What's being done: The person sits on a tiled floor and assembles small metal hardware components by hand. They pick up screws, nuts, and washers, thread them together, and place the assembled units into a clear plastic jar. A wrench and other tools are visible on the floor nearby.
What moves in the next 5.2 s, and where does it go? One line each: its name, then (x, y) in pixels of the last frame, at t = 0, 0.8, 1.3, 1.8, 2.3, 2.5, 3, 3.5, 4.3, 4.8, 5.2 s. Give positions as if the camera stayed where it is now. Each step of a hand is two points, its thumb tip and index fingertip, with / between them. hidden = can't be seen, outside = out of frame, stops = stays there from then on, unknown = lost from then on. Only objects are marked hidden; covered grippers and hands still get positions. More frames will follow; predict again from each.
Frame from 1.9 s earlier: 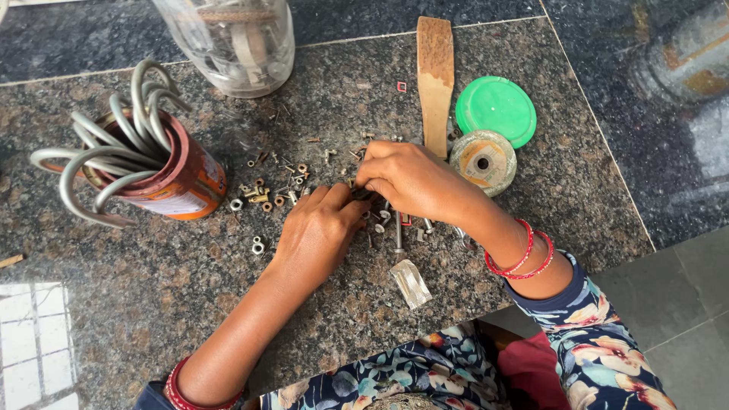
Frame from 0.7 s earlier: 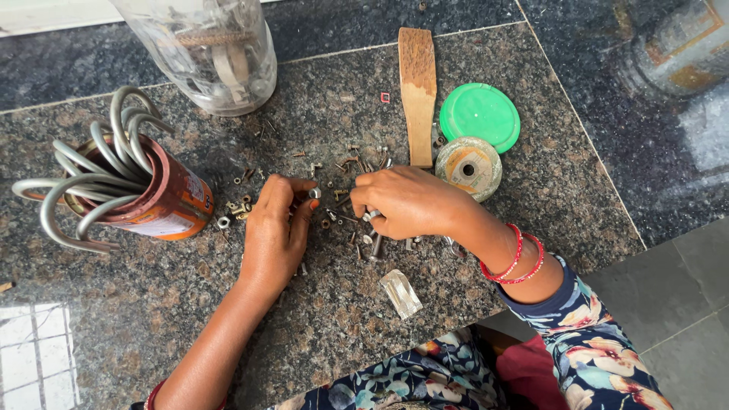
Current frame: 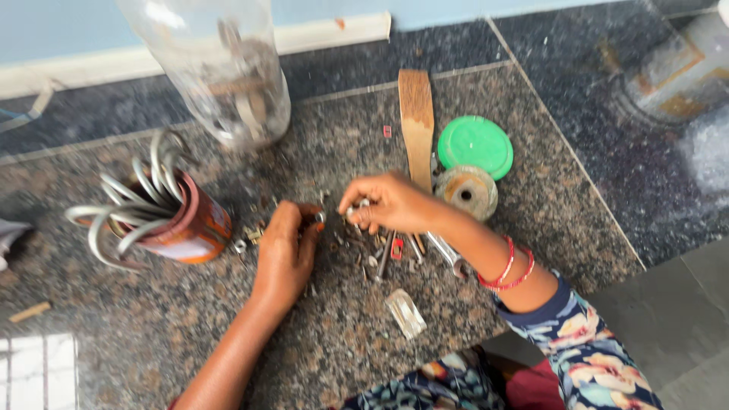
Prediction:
silver hex nut: (320, 216) outside hidden hidden hidden hidden hidden hidden hidden hidden hidden
long steel bolt: (384, 257) (384, 257) (384, 257) (384, 257) (384, 257) (384, 257) (384, 257) (384, 257) (384, 257) (374, 245) (353, 242)
short silver bolt: (367, 257) (367, 257) (367, 257) (367, 257) (367, 257) (367, 257) (358, 269) (363, 261) (397, 190) hidden hidden
left hand: (315, 225)/(312, 213) outside outside (336, 232)/(331, 225) (348, 269)/(349, 255) (357, 277)/(353, 267) (338, 262)/(346, 244) (336, 263)/(339, 256) (384, 302)/(392, 275) (340, 247)/(337, 246) (324, 239)/(326, 242)
right hand: (350, 217)/(343, 211) outside outside (348, 227)/(335, 214) (371, 261)/(370, 256) (379, 280)/(373, 271) (374, 275)/(374, 266) (372, 263)/(358, 250) (387, 193)/(390, 186) (380, 203)/(379, 206) (355, 260)/(362, 251)

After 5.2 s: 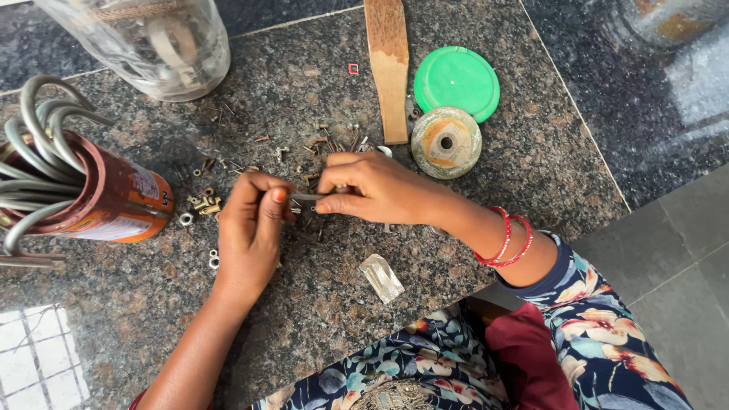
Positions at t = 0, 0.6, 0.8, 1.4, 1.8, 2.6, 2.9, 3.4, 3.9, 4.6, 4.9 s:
long steel bolt: (304, 197) (252, 194) (253, 189) (255, 210) hidden hidden hidden hidden hidden hidden hidden
thick rusty bolt: (335, 173) (335, 173) (335, 173) (328, 178) (318, 169) hidden hidden hidden hidden hidden hidden
long rusty bolt: (399, 193) (399, 193) (399, 193) (399, 193) (399, 193) (399, 193) (399, 193) (399, 193) (399, 193) (386, 165) (380, 152)
long dark steel bolt: (392, 199) (392, 199) (392, 199) (392, 199) (392, 199) (392, 199) (392, 199) (392, 199) (392, 199) (374, 185) (366, 180)
left hand: (281, 190)/(284, 193) (251, 183)/(267, 171) (279, 188)/(278, 191) (293, 195)/(284, 189) (283, 203)/(275, 173) outside outside (264, 179)/(286, 139) (367, 206)/(388, 186) (370, 206)/(388, 202) (349, 175)/(351, 154)
right hand: (319, 213)/(329, 202) (351, 131)/(341, 134) (352, 140)/(352, 138) (340, 177)/(341, 168) (337, 173)/(330, 177) outside outside (325, 139)/(299, 138) (396, 154)/(393, 150) (391, 168)/(384, 161) (373, 140)/(374, 133)

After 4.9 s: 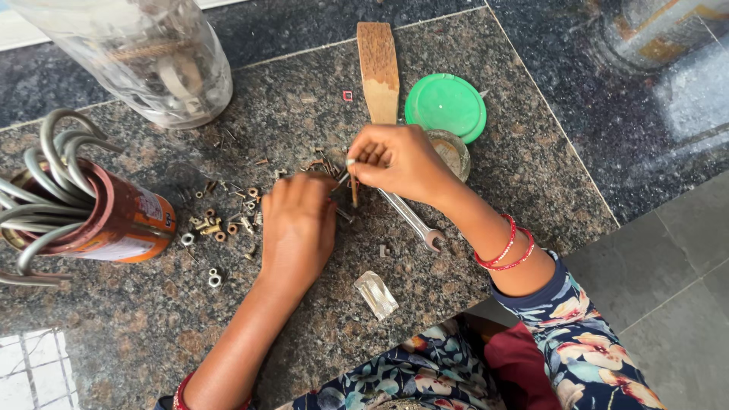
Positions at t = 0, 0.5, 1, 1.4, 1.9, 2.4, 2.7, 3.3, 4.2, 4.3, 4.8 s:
long rusty bolt: (353, 186) (341, 164) hidden hidden hidden hidden hidden hidden hidden hidden hidden
long silver bolt: hidden hidden hidden (342, 215) (311, 162) (267, 208) (264, 200) (258, 188) (280, 177) (270, 169) outside
left hand: (331, 204)/(331, 184) (313, 186)/(325, 170) (302, 183)/(330, 177) (272, 170)/(286, 169) (295, 179)/(302, 169) (231, 164)/(259, 193) (227, 164)/(255, 185) (266, 179)/(274, 172) (302, 188)/(298, 153) (292, 182)/(289, 153) outside
right hand: (352, 171)/(354, 164) (347, 164)/(335, 158) (332, 189)/(321, 184) (331, 210)/(340, 197) (334, 181)/(333, 175) (331, 189)/(328, 185) (357, 147)/(356, 143) (356, 168)/(357, 158) (313, 195)/(303, 182) (319, 186)/(313, 176) outside

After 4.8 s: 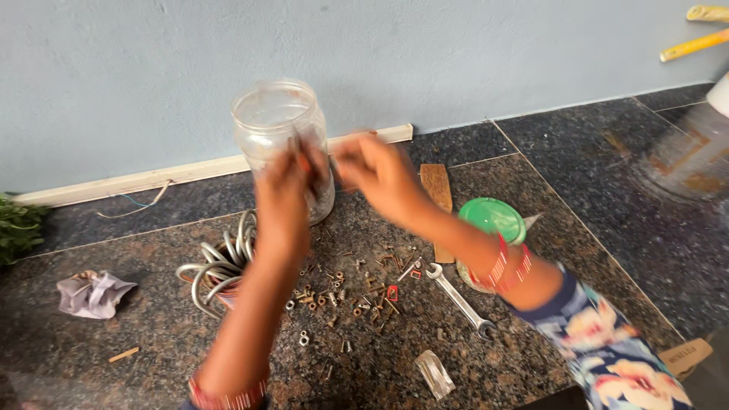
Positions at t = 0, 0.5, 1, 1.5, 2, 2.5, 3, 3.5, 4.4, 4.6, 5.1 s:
bunch of small screws and nuts: hidden hidden hidden hidden hidden hidden hidden (405, 262) (397, 286) (397, 286) (397, 280)
left hand: (303, 162)/(311, 152) (262, 95)/(270, 77) (351, 259)/(357, 240) (353, 293)/(366, 276) (358, 296)/(357, 283) (365, 293)/(376, 282) (363, 302)/(374, 294) (361, 307)/(362, 295) (354, 301)/(353, 292) (352, 299)/(352, 293) (361, 311)/(370, 302)
right hand: (342, 167)/(338, 157) (279, 106)/(276, 96) (377, 241)/(374, 238) (401, 264)/(371, 254) (400, 259)/(392, 258) (408, 249)/(409, 242) (417, 259)/(413, 257) (404, 264)/(403, 261) (389, 299)/(388, 292) (389, 300)/(386, 292) (390, 290)/(385, 283)

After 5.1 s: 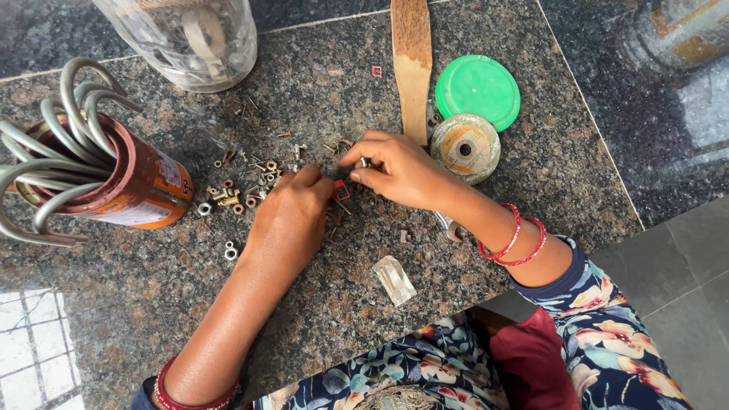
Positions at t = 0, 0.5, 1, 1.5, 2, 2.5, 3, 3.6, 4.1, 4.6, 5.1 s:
bunch of small screws and nuts: (363, 163) (364, 154) (368, 166) (366, 177) (341, 169) (333, 142) outside hidden hidden hidden hidden
small brass screws: hidden hidden hidden hidden (316, 161) (320, 139) outside hidden hidden hidden hidden
left hand: (315, 203)/(326, 191) (309, 211)/(330, 188) (302, 198)/(312, 185) (292, 202)/(302, 179) (315, 168)/(313, 163) (320, 147)/(313, 143) outside outside (303, 159)/(310, 134) (287, 176)/(292, 154) (265, 139)/(265, 129)
right hand: (354, 176)/(346, 167) (354, 161)/(339, 156) (350, 178)/(342, 178) (346, 190)/(344, 185) (349, 177)/(332, 159) (332, 161)/(323, 148) outside (315, 29)/outside (356, 135)/(339, 127) (344, 149)/(339, 144) (309, 148)/(293, 146)

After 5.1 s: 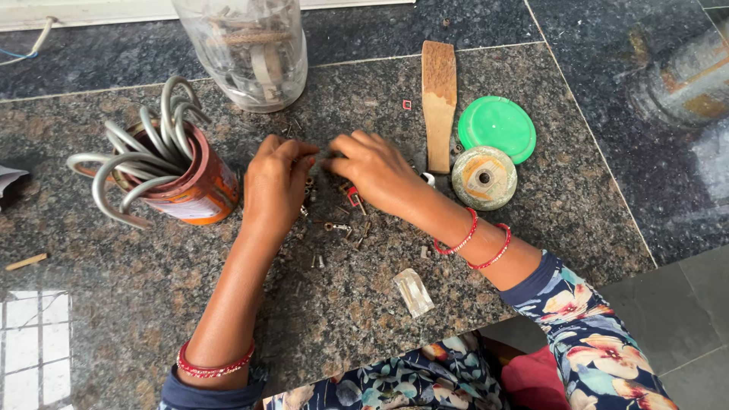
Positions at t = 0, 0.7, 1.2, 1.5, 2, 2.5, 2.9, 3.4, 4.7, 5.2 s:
handful of small nuts and screws: hidden hidden (322, 161) (307, 154) (294, 175) (282, 188) (293, 195) (311, 167) (337, 178) hidden
bunch of small silver fasteners: hidden hidden (358, 202) (331, 224) (355, 186) (355, 189) (355, 189) (350, 182) (363, 170) hidden
left hand: (309, 160)/(310, 150) (343, 197)/(339, 188) (322, 172)/(321, 155) (305, 159)/(304, 138) (291, 162)/(299, 144) (286, 201)/(295, 191) (294, 209)/(303, 197) (311, 160)/(314, 157) (342, 182)/(347, 161) (333, 149)/(338, 124)
right hand: (346, 170)/(332, 167) (385, 184)/(378, 174) (354, 212)/(351, 204) (335, 232)/(334, 224) (349, 194)/(347, 185) (352, 198)/(347, 190) (350, 199)/(348, 191) (352, 189)/(344, 181) (357, 181)/(350, 169) (341, 146)/(334, 132)

